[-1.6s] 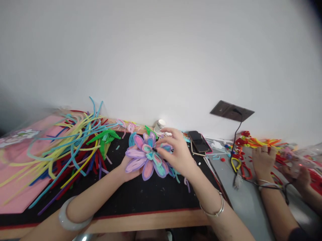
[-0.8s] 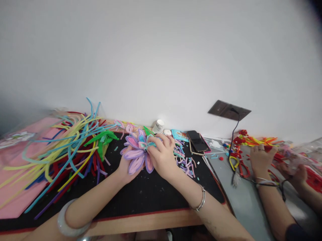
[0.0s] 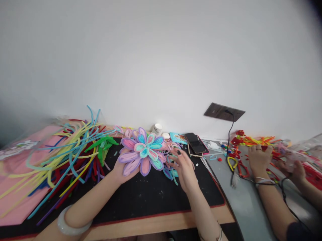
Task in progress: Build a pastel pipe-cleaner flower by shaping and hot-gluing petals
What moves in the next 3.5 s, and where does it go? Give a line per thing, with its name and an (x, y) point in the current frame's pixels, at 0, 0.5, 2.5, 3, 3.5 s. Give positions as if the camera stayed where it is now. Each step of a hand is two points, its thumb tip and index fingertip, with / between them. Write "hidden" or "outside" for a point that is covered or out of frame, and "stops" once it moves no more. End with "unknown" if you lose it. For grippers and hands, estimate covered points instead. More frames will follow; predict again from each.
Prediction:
pastel pipe-cleaner flower: (144, 151) (132, 161) (69, 165) (94, 165) (116, 165)
small blue pipe-cleaner petal: hidden hidden (163, 143) (140, 137) (140, 138)
left hand: (138, 146)/(138, 147) (113, 148)/(128, 152) (36, 172)/(47, 157) unknown
right hand: (178, 152)/(175, 149) (151, 160)/(148, 163) (165, 145)/(160, 140) (149, 137)/(141, 130) (161, 143)/(156, 141)

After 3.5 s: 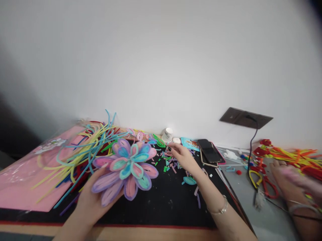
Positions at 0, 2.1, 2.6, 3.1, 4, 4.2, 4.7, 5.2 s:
pastel pipe-cleaner flower: (127, 167) (147, 184) stops
bunch of yellow pipe cleaners: (78, 157) (78, 157) (78, 157) (78, 157) (81, 149) (80, 150) (79, 151) (77, 153)
left hand: (112, 169)/(114, 166) (86, 137)/(90, 132) unknown

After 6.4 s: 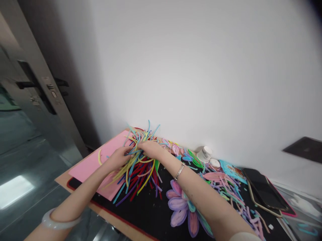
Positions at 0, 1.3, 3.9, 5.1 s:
bunch of light blue pipe cleaners: (141, 145) (141, 143) (177, 115) (249, 155)
bunch of yellow pipe cleaners: (131, 159) (133, 151) (139, 147) (133, 157)
right hand: (143, 149)/(139, 151) (145, 151)/(142, 152) (182, 106)/(180, 104) (246, 131)/(251, 128)

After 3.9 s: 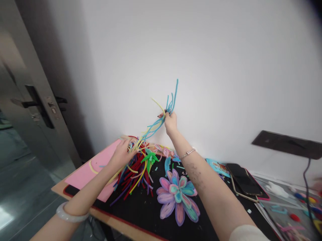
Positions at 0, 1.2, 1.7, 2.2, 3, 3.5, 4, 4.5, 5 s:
bunch of light blue pipe cleaners: (162, 120) (216, 147) (206, 175) (212, 199) (184, 190) (208, 201) (192, 193) (181, 194) (195, 218)
single light blue pipe cleaner: hidden hidden hidden hidden hidden hidden (240, 186) (242, 202) (242, 202)
bunch of yellow pipe cleaners: (132, 151) (127, 161) stops
left hand: (138, 148)/(136, 138) (141, 121)/(140, 123) (172, 139)/(170, 140) unknown
right hand: (166, 113)/(163, 111) (211, 128)/(214, 126) (193, 150)/(192, 150) (202, 172)/(198, 179) (222, 176)/(223, 173) (218, 174)/(216, 177) (236, 163)/(239, 171) (221, 155)/(219, 154) (219, 189)/(223, 198)

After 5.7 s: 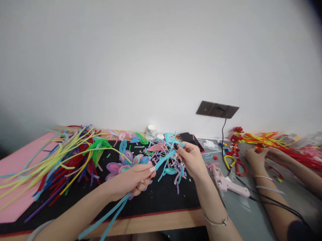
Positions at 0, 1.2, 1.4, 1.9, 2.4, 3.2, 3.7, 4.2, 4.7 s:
pastel pipe-cleaner flower: (130, 169) (130, 169) (130, 169) (128, 174) (123, 174) (139, 172) (167, 137) (154, 136) (142, 141)
bunch of light blue pipe cleaners: (136, 187) (138, 224) (92, 150) (100, 145) (101, 161) (97, 157) (120, 144) (116, 140) (95, 138)
left hand: (158, 168)/(151, 178) (137, 219)/outside (106, 147)/(106, 159) (108, 136)/(114, 136) (112, 150)/(113, 156) (108, 148)/(108, 156) (126, 138)/(129, 141) (119, 135)/(119, 140) (101, 135)/(98, 138)
right hand: (173, 147)/(176, 154) (166, 201)/(162, 210) (158, 172)/(156, 171) (143, 167)/(150, 159) (138, 168)/(146, 157) (152, 165)/(157, 158) (175, 137)/(177, 133) (162, 135)/(164, 132) (150, 138)/(152, 136)

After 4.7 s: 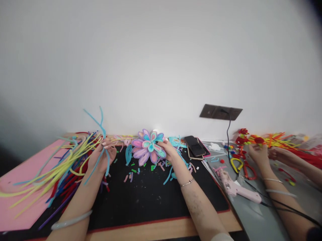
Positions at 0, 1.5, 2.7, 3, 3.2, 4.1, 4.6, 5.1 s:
pastel pipe-cleaner flower: (149, 146) (133, 151) stops
bunch of light blue pipe cleaners: (104, 145) (148, 176) (159, 174) (159, 171) (159, 169) (157, 164) (156, 174) (155, 177)
left hand: (109, 141)/(106, 144) (160, 170)/(157, 177) (157, 157)/(155, 163) (157, 157)/(154, 162) (157, 157)/(153, 161) (156, 158)/(152, 162) (152, 155)/(152, 160) (152, 156)/(151, 162)
right hand: (156, 143)/(157, 141) (164, 162)/(162, 165) (158, 160)/(160, 167) (157, 160)/(161, 167) (155, 162)/(158, 168) (159, 167)/(161, 174) (153, 173)/(153, 179) (151, 175)/(151, 182)

